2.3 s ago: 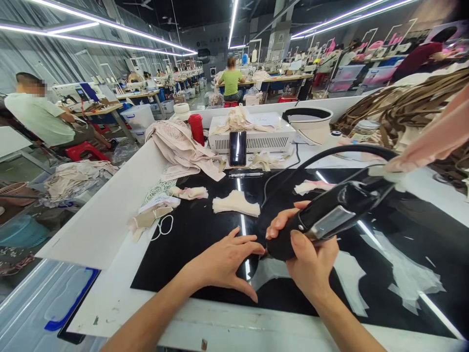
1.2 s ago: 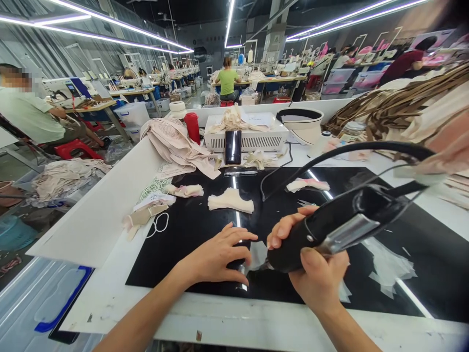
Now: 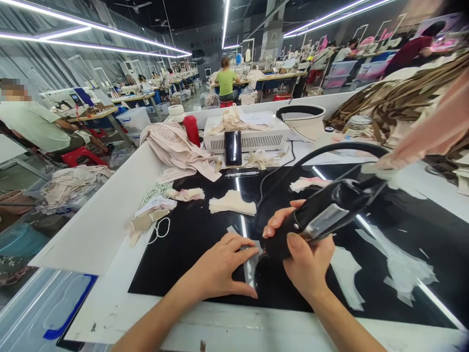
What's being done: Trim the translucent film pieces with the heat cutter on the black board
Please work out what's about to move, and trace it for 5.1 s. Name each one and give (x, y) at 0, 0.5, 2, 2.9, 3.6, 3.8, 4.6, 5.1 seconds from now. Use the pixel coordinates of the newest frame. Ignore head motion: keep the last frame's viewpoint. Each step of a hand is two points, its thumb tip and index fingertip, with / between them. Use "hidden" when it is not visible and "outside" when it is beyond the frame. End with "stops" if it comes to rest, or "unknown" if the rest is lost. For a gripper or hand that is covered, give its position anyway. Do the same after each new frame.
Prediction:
black electric heat cutter: (322, 215) (329, 222) (325, 223) (314, 223) (307, 221) (306, 220) (307, 217) (307, 215)
left hand: (260, 302)/(263, 253) (263, 301)/(268, 253) (260, 299)/(251, 274) (254, 303)/(241, 274) (249, 296)/(237, 274) (250, 296)/(238, 273) (248, 291)/(249, 265) (248, 291)/(250, 265)
right hand: (285, 230)/(294, 208) (293, 235)/(298, 210) (290, 242)/(292, 214) (280, 240)/(286, 214) (273, 236)/(279, 223) (271, 238)/(278, 223) (275, 233)/(282, 217) (273, 230)/(281, 214)

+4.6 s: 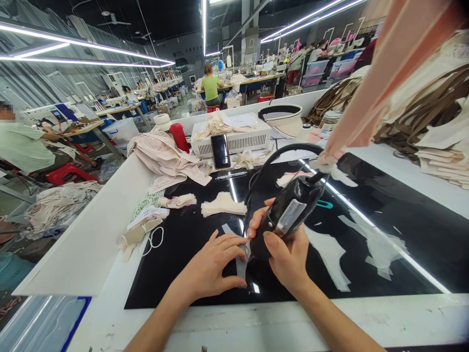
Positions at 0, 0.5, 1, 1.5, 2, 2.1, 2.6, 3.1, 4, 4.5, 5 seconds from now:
black electric heat cutter: (289, 210) (289, 209) (289, 211) (290, 220) (294, 228) (294, 228) (341, 218) (328, 217) (322, 225) stops
translucent film piece: (241, 254) (240, 255) (240, 255) (241, 258) (242, 261) (242, 260) (257, 269) (259, 266) (255, 267) (255, 262) (256, 262)
left hand: (247, 290)/(247, 265) (247, 290)/(247, 265) (247, 290)/(245, 265) (247, 291)/(250, 261) (248, 295)/(254, 257) (249, 295)/(252, 259) (253, 279)/(253, 268) (252, 280)/(257, 281) (252, 284)/(262, 279) (253, 299)/(265, 279) (252, 300)/(265, 278)
right hand: (262, 229)/(268, 213) (260, 227)/(267, 210) (259, 227)/(264, 215) (259, 243)/(265, 219) (263, 253)/(268, 223) (263, 249)/(268, 223) (310, 235)/(310, 209) (296, 237)/(296, 209) (282, 246)/(285, 221) (285, 248)/(288, 218) (286, 247)/(291, 218)

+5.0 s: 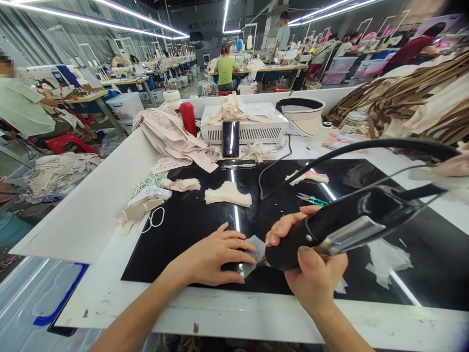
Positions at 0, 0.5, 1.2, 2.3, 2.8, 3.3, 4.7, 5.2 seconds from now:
black electric heat cutter: (341, 228) (339, 237) (331, 233) (368, 222) (353, 224) (362, 219) (334, 226) (338, 223)
translucent film piece: (252, 252) (251, 252) (251, 252) (255, 256) (254, 255) (254, 255) (242, 265) (245, 262)
left hand: (244, 286)/(259, 269) (244, 287)/(258, 268) (245, 286)/(256, 269) (258, 287)/(266, 255) unknown
right hand: (296, 243)/(303, 215) (295, 254)/(298, 221) (285, 248)/(291, 221) (309, 232)/(321, 211) (301, 232)/(315, 216) (306, 227)/(321, 212) (289, 239)/(299, 222) (290, 233)/(305, 217)

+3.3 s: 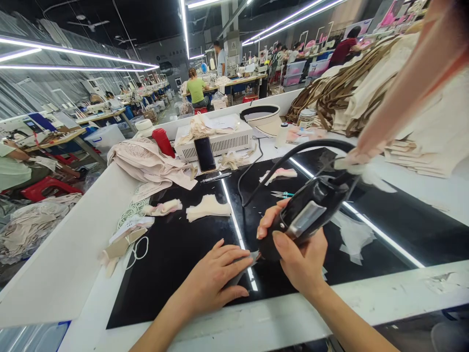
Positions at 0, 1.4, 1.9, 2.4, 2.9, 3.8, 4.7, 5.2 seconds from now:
black electric heat cutter: (308, 211) (286, 224) (290, 220) (290, 217) (276, 232) (328, 204) (312, 205) (299, 210)
translucent film piece: (245, 264) (236, 278) (239, 275) (238, 274) (234, 281) (240, 274) (240, 269) (241, 267)
left hand: (250, 297)/(256, 262) (246, 289)/(252, 263) (245, 290)/(254, 260) (246, 295)/(252, 257) (246, 304)/(252, 274) (257, 282)/(264, 252) (255, 279)/(259, 252) (252, 273)/(259, 246)
right hand: (269, 229)/(280, 210) (254, 244)/(262, 225) (257, 237)/(268, 219) (257, 232)/(268, 216) (249, 254)/(255, 231) (288, 217)/(297, 199) (269, 218)/(280, 204) (263, 221)/(273, 207)

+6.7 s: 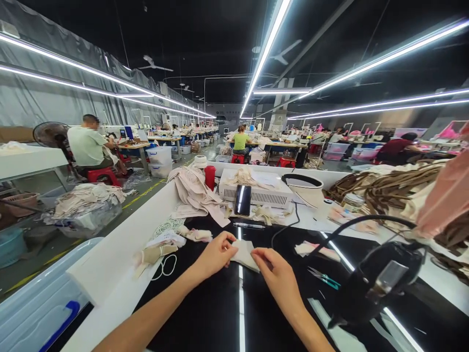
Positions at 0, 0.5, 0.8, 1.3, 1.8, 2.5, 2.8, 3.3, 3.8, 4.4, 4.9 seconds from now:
translucent film piece: hidden hidden hidden (343, 350) outside outside outside outside (257, 340) (262, 330) (262, 330)
left hand: (238, 249)/(236, 244) (237, 250)/(234, 247) (231, 248)/(232, 251) outside outside outside (335, 351)/outside (279, 346)/(269, 350) (248, 312)/(246, 317) (239, 293)/(233, 288) (239, 294)/(232, 289)
right hand: (254, 253)/(251, 257) (247, 251)/(243, 256) (240, 335)/(238, 338) outside outside outside outside outside outside outside outside

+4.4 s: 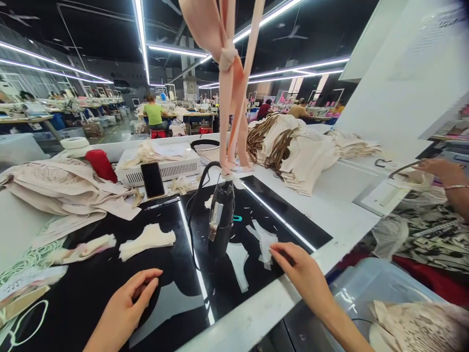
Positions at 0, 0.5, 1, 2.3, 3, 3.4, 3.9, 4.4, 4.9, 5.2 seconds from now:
translucent film piece: (265, 240) (266, 240) (279, 234) (201, 315) (188, 311) (185, 318) (184, 314) (186, 309) (179, 336) (187, 332)
left hand: (160, 278)/(159, 275) (160, 280)/(158, 276) (161, 280)/(159, 276) (188, 321)/(189, 330) (164, 307)/(154, 339) (158, 305)/(154, 333) (162, 314)/(155, 327) (156, 316)/(150, 324) (171, 338)/(166, 346) (177, 331)/(180, 332)
right hand: (271, 251)/(268, 251) (264, 255)/(263, 261) (287, 222)/(280, 232) (210, 296)/(213, 308) (213, 294)/(229, 321) (209, 307)/(225, 333) (209, 308)/(215, 318) (208, 304)/(213, 306) (203, 342)/(201, 297) (182, 337)/(187, 349)

